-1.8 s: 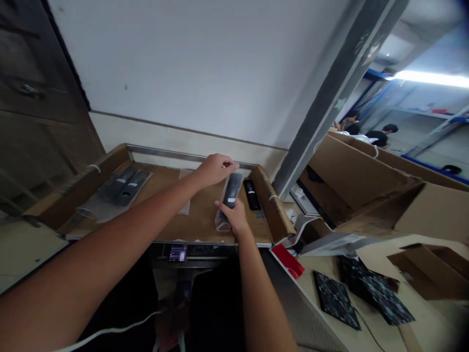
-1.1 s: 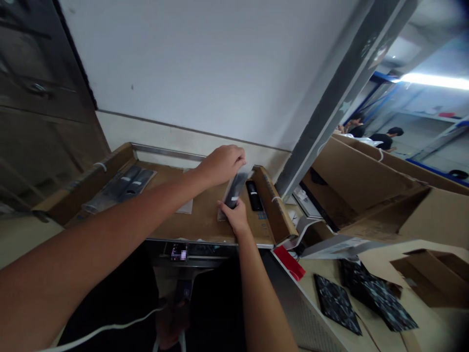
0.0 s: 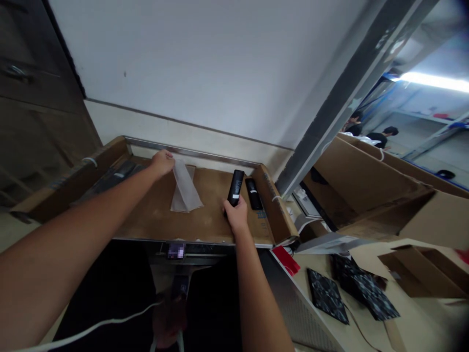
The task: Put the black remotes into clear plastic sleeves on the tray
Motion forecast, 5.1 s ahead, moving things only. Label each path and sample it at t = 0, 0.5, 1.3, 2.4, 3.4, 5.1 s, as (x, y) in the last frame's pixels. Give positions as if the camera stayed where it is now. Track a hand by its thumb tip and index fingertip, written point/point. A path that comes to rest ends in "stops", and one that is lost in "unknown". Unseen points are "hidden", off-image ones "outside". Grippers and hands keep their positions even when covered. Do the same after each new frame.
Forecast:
black remote: (235, 188) (236, 187) (237, 188) (239, 188) (241, 192) (243, 195)
clear plastic sleeve: (186, 184) (192, 184) (199, 181) (187, 192) (183, 193) (179, 195)
left hand: (175, 163)/(175, 158) (178, 168)/(180, 163) (195, 158)/(198, 145) (187, 182)/(185, 171) (189, 190)/(186, 176) (150, 181)/(135, 176)
right hand: (224, 199)/(228, 200) (225, 199)/(228, 200) (224, 198)/(228, 200) (227, 198)/(231, 196) (239, 196)/(238, 191) (231, 197)/(230, 195)

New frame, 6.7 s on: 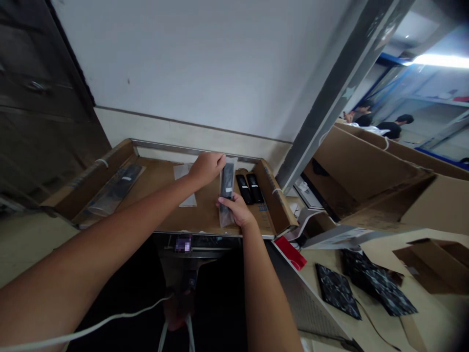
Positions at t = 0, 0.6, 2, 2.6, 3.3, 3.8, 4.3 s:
clear plastic sleeve: (227, 192) (226, 186) (172, 200) (175, 203) (174, 201) (177, 198) (179, 195)
left hand: (225, 158)/(220, 169) (238, 160)/(223, 165) (156, 170)/(153, 182) (158, 174)/(154, 185) (154, 172)/(150, 185) stops
right hand: (219, 199)/(221, 198) (216, 202)/(221, 200) (232, 191)/(231, 185) (229, 189)/(228, 185) (198, 212)/(202, 216) (206, 203)/(207, 208) (203, 198)/(204, 203)

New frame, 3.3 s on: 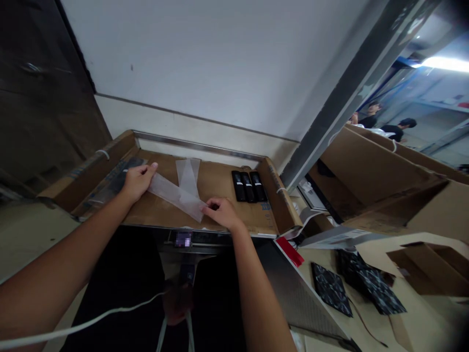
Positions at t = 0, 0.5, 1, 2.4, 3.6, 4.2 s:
black remote: (122, 176) (122, 176) (122, 176) (122, 176) (122, 176) (134, 190)
clear plastic sleeve: (177, 197) (179, 193) (182, 190) (206, 172) (191, 185) (191, 185)
clear plastic sleeve: (114, 184) (114, 184) (114, 184) (114, 184) (114, 184) (127, 200)
left hand: (156, 166)/(152, 178) (155, 165)/(149, 178) (158, 165)/(152, 178) (163, 170)/(161, 172) (161, 170)/(160, 167) (157, 184)/(145, 178)
right hand: (201, 208)/(205, 212) (210, 200)/(211, 205) (206, 194)/(207, 200) (218, 182)/(221, 177) (226, 189)/(217, 198) (227, 189)/(220, 196)

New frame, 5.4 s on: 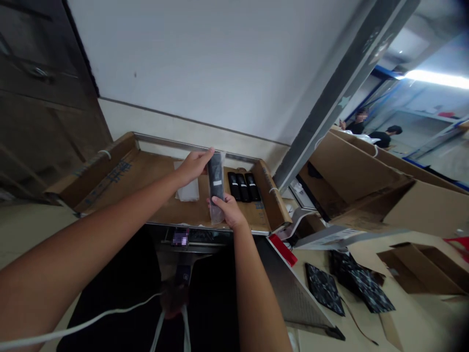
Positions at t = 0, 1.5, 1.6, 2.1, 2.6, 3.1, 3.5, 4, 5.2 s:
black remote: (216, 180) (216, 187) (216, 187) (227, 185) stops
clear plastic sleeve: (217, 189) (215, 177) (214, 174) (209, 121) (184, 177) stops
right hand: (212, 198)/(211, 198) (206, 199)/(213, 200) (206, 199)/(212, 198) (216, 194)/(221, 189) stops

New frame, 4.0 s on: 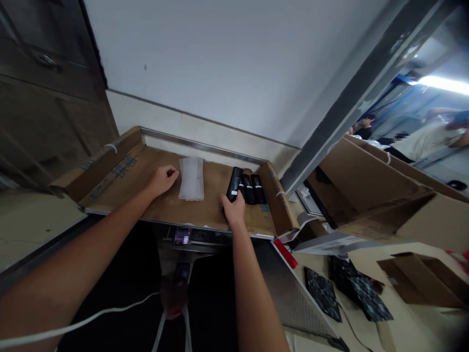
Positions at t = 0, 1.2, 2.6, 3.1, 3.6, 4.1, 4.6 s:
black remote: (234, 184) (233, 183) (227, 177) (229, 179) stops
right hand: (222, 194)/(227, 193) (222, 194)/(226, 193) (223, 183)/(231, 173) (229, 183)/(233, 176) (231, 185)/(231, 183) stops

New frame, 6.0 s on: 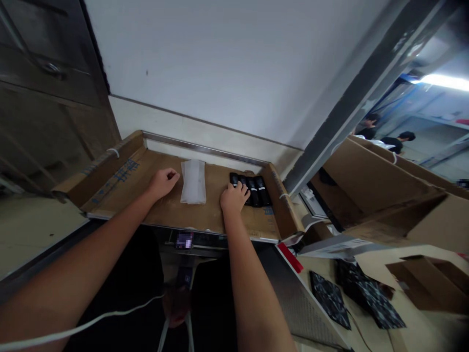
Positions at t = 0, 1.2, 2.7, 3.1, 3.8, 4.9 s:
right hand: (230, 190)/(229, 187) (227, 207)/(226, 208) (262, 302)/(264, 318) (249, 197)/(247, 199) (233, 193)/(241, 193) (183, 244)/(192, 233)

